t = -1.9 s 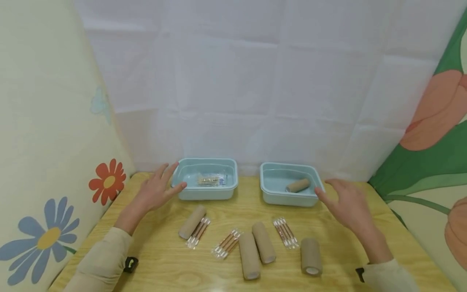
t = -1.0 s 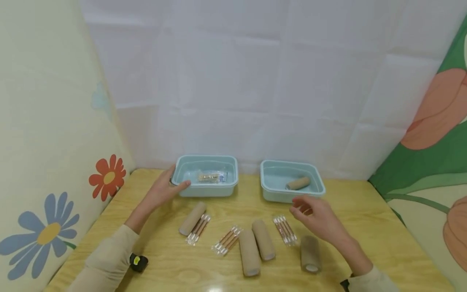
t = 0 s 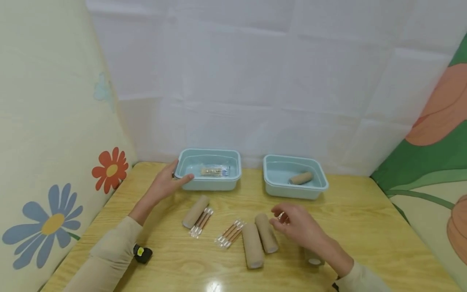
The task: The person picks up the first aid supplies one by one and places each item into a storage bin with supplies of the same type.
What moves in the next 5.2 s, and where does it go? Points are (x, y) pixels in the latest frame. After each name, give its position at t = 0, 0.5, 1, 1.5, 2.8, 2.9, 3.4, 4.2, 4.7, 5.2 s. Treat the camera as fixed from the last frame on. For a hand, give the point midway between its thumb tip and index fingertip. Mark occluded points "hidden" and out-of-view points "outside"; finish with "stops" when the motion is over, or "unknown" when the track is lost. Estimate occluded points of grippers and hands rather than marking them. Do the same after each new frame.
packet of brown cotton swabs: (287, 224) (287, 224) (287, 224) (287, 224) (286, 223) (286, 223) (286, 223) (288, 217) (289, 213) (281, 207)
right hand: (255, 215) (246, 214) (255, 210) (264, 212) (265, 218) (265, 218) (264, 216) (268, 210) (266, 206) (260, 200)

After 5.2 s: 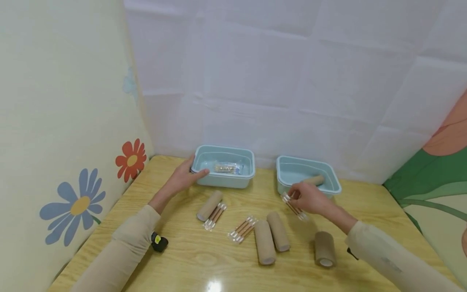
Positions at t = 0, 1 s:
packet of brown cotton swabs: (294, 207) (268, 184)
right hand: (273, 199) (252, 177)

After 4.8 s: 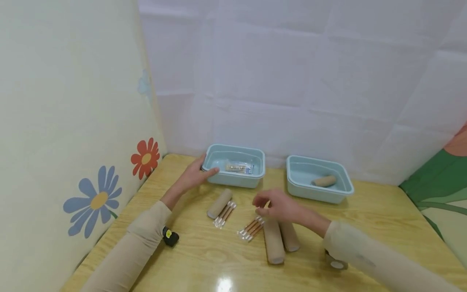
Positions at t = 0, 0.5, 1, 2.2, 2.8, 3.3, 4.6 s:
packet of brown cotton swabs: (252, 229) (252, 229) (252, 229) (249, 227) (249, 227) (250, 226) (256, 208)
right hand: (240, 207) (237, 228) (235, 233) (234, 227) (236, 226) (238, 224) (243, 205)

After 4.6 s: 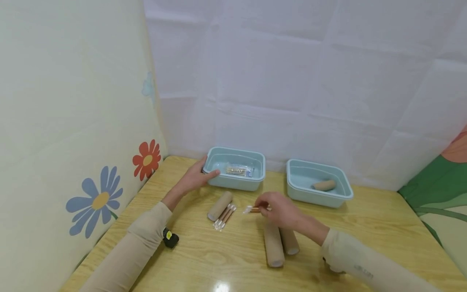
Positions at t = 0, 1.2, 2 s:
packet of brown cotton swabs: (256, 210) (259, 185) (251, 171)
right hand: (243, 207) (245, 183) (238, 168)

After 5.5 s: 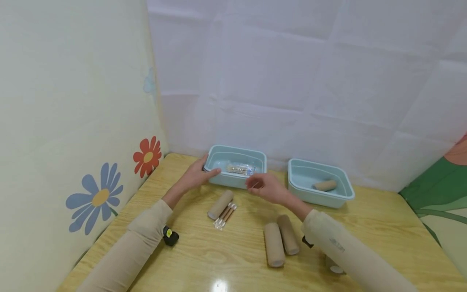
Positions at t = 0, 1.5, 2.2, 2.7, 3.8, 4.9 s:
packet of brown cotton swabs: (225, 216) (225, 216) (229, 217) (232, 217) (235, 215) (240, 201)
right hand: (232, 187) (215, 209) (218, 212) (222, 212) (225, 213) (230, 201)

